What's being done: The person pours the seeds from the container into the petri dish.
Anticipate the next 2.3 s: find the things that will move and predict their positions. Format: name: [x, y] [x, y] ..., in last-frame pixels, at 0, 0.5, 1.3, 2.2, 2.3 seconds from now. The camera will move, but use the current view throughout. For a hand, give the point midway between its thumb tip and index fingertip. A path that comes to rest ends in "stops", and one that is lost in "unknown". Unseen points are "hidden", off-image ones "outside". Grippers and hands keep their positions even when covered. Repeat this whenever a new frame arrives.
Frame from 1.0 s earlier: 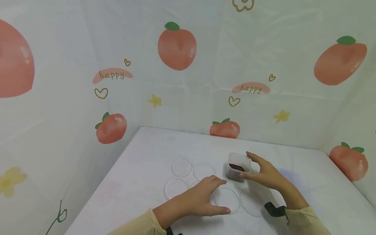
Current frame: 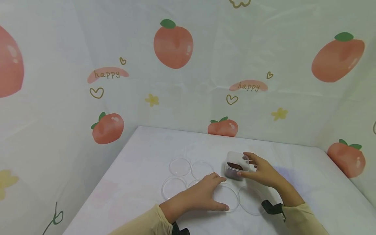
clear square seed container: [237, 166] [237, 165] [242, 165] [246, 175] [247, 175]
right hand: [240, 164] [240, 164] [244, 165] [246, 176] [246, 177]

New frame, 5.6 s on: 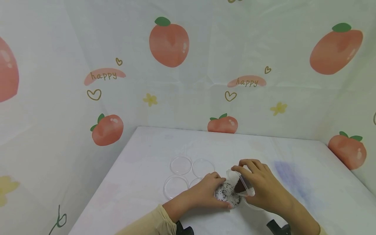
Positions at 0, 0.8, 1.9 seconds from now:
clear square seed container: [241, 183] [241, 183] [245, 166]
right hand: [238, 185] [238, 185] [247, 168]

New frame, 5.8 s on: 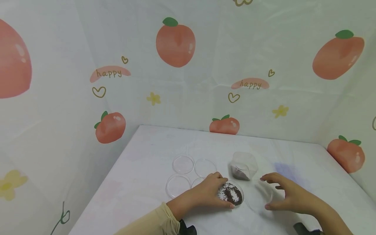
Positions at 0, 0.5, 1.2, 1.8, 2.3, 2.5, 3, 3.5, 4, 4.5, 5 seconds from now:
clear round petri dish lid: [260, 194] [263, 189] [257, 189] [252, 191] [245, 192] [243, 193] [240, 193] [238, 194] [235, 193] [234, 193] [231, 194]
right hand: [262, 195] [266, 189] [259, 189] [254, 191] [250, 194] [249, 195] [244, 195] [241, 197] [238, 195] [237, 195] [235, 197]

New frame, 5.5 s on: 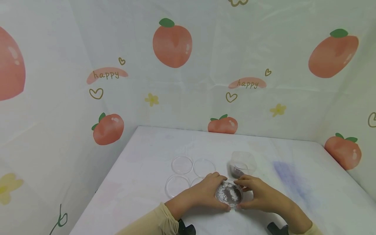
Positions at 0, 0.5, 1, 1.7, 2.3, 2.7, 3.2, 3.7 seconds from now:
left hand: [228, 195] [228, 195] [228, 195] [222, 184] [205, 178] [191, 177] [179, 179] [176, 187]
right hand: [233, 197] [233, 196] [233, 197] [236, 196] [242, 180] [247, 170] [250, 164] [249, 164]

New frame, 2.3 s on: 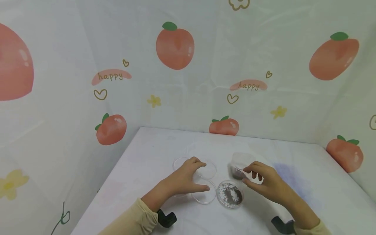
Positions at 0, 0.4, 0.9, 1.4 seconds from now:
left hand: [206, 178] [193, 177] [181, 179] [178, 186]
right hand: [243, 180] [248, 170] [251, 164] [250, 164]

